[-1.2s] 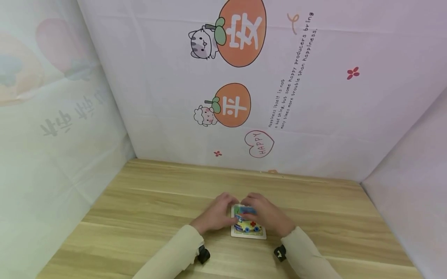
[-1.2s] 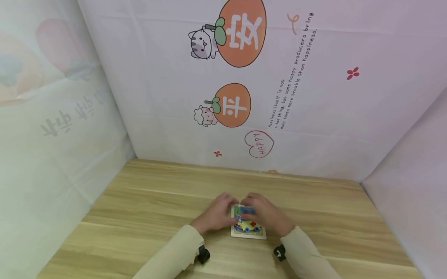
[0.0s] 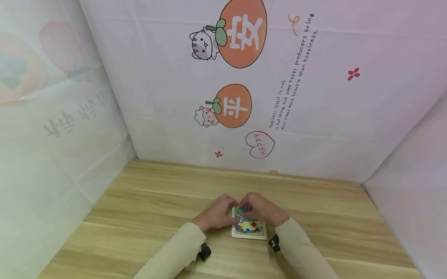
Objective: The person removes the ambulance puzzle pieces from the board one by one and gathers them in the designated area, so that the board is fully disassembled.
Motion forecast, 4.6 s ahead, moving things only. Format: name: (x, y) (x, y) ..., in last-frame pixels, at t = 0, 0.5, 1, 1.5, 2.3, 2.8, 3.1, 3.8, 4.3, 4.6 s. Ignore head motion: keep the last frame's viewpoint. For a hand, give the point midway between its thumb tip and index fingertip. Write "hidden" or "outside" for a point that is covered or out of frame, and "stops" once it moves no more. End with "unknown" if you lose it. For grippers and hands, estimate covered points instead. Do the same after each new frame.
green corner puzzle piece: (238, 211) (239, 211) (239, 211) (238, 210) (253, 205) (272, 202) (273, 203) (275, 208) (275, 207) hidden
right hand: (245, 213) (246, 212) (247, 212) (245, 207) (260, 201) (279, 198) (282, 200) (281, 204) (280, 205) (273, 207)

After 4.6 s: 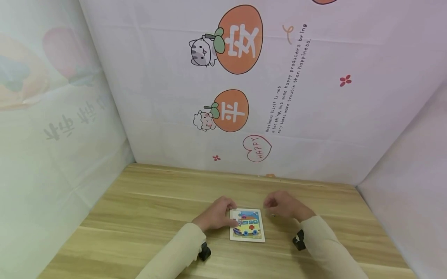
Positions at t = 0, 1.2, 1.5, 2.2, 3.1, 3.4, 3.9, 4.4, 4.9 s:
blue and red puzzle piece: (246, 215) (246, 215) (246, 215) (245, 215) (244, 214) (243, 214) (243, 214) (246, 212) (263, 211)
right hand: (270, 210) (252, 217) (253, 217) (254, 217) (253, 214) (251, 212) (252, 212) (254, 210) (270, 208)

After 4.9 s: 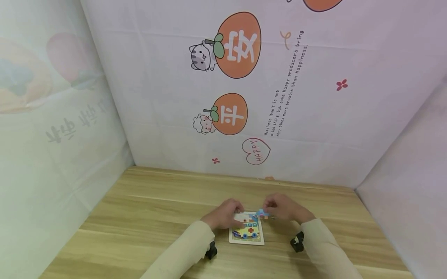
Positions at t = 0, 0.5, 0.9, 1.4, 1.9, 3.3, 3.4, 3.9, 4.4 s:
blue and red puzzle piece: (262, 214) (283, 213) (288, 214) (290, 215) (289, 215) hidden hidden hidden hidden
right hand: (269, 211) (290, 211) (294, 212) (296, 212) (296, 212) (260, 220) stops

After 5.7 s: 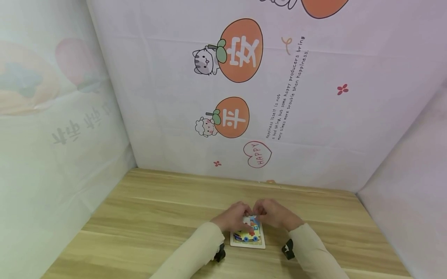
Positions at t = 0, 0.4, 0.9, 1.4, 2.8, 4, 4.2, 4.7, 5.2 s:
light blue corner puzzle piece: (255, 222) (256, 222) (265, 219) (291, 217) (310, 222) stops
left hand: (257, 224) (258, 224) (257, 224) (257, 224) (257, 224) (242, 227) (242, 228) stops
right hand: (260, 218) (260, 216) (270, 214) (295, 213) (315, 218) (253, 226) (247, 230) stops

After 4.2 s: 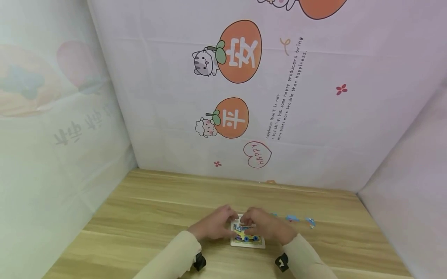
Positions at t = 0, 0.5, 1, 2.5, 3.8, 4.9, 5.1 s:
ambulance windshield puzzle piece: (238, 228) (238, 228) (239, 228) (240, 229) (249, 224) (278, 230) (278, 230)
right hand: (247, 229) (246, 232) (246, 232) (245, 228) (256, 220) (284, 227) (284, 228)

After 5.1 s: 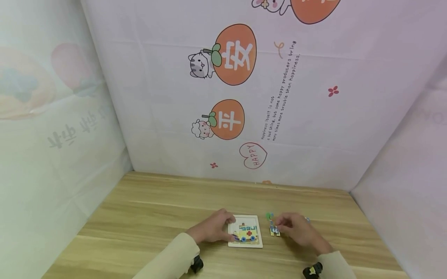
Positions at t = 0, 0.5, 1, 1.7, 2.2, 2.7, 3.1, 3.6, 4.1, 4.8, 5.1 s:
yellow puzzle piece with blue window: (244, 230) (244, 230) (244, 230) (244, 230) (244, 230) (244, 230) (244, 230) (245, 229) (247, 228) (271, 227) (284, 226)
right hand: (281, 228) (280, 226) (278, 223) (253, 224) (250, 227) (250, 228) (250, 228) (249, 225) (250, 222) (274, 219) (289, 218)

